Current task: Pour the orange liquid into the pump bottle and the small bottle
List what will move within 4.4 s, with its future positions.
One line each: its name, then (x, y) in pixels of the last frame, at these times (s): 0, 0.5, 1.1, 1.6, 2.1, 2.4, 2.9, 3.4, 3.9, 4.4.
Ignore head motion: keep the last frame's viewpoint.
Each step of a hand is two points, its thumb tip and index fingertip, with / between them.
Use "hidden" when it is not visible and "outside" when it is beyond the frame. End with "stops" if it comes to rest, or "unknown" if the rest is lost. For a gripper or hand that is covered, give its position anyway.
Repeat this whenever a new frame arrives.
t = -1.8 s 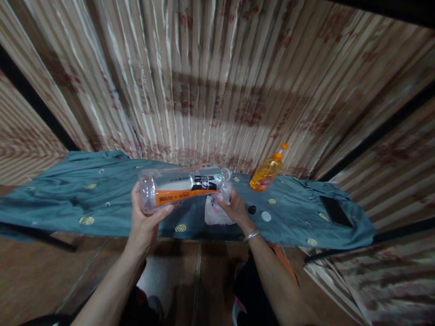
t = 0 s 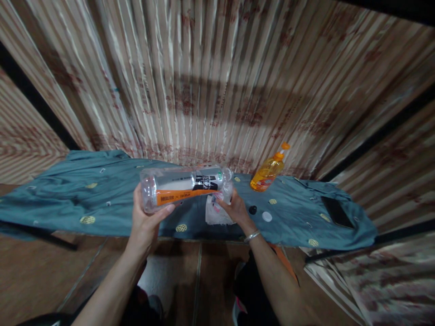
left hand: (175, 204)/(151, 177) (175, 204)/(153, 179) (175, 204)/(154, 181) (175, 204)/(154, 181) (175, 204)/(153, 179) (176, 204)/(153, 180) (175, 204)/(160, 185) (176, 204)/(157, 183) stops

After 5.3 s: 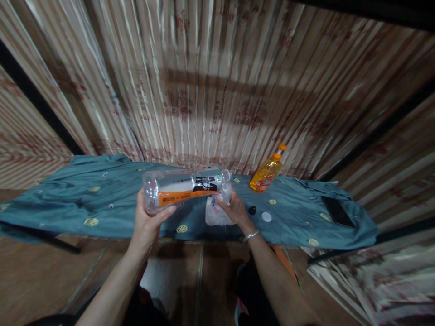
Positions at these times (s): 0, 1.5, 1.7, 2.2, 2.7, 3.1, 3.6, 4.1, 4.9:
left hand: (176, 206)/(156, 182) (173, 203)/(160, 194) (174, 203)/(159, 192) (174, 203)/(157, 189) (174, 203)/(158, 185) (174, 202)/(162, 192) (173, 202)/(162, 199) (174, 201)/(161, 190) (174, 202)/(166, 192)

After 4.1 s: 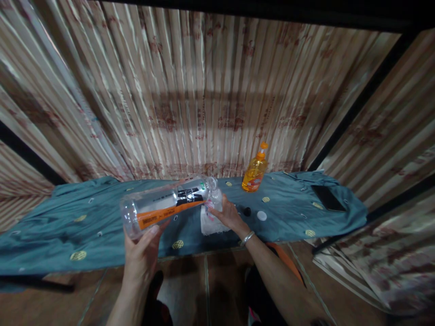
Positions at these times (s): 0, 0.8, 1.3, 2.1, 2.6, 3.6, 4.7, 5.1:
left hand: (159, 221)/(145, 212) (159, 222)/(151, 213) (158, 222)/(151, 214) (160, 223)/(151, 214) (159, 223)/(150, 213) (159, 223)/(150, 216) (159, 223)/(150, 216) (159, 223)/(150, 222)

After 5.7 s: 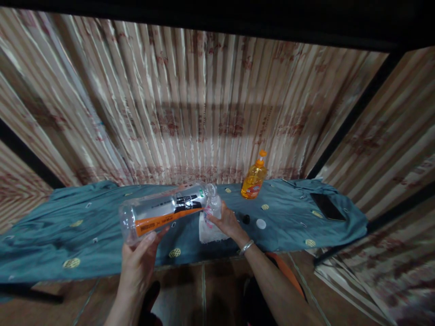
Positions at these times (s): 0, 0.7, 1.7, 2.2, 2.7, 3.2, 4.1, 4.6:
left hand: (156, 230)/(149, 233) (156, 231)/(149, 230) (157, 229)/(148, 242) (159, 229)/(149, 234) (159, 230)/(149, 230) (158, 229)/(150, 237) (159, 228)/(150, 233) (160, 228)/(148, 230)

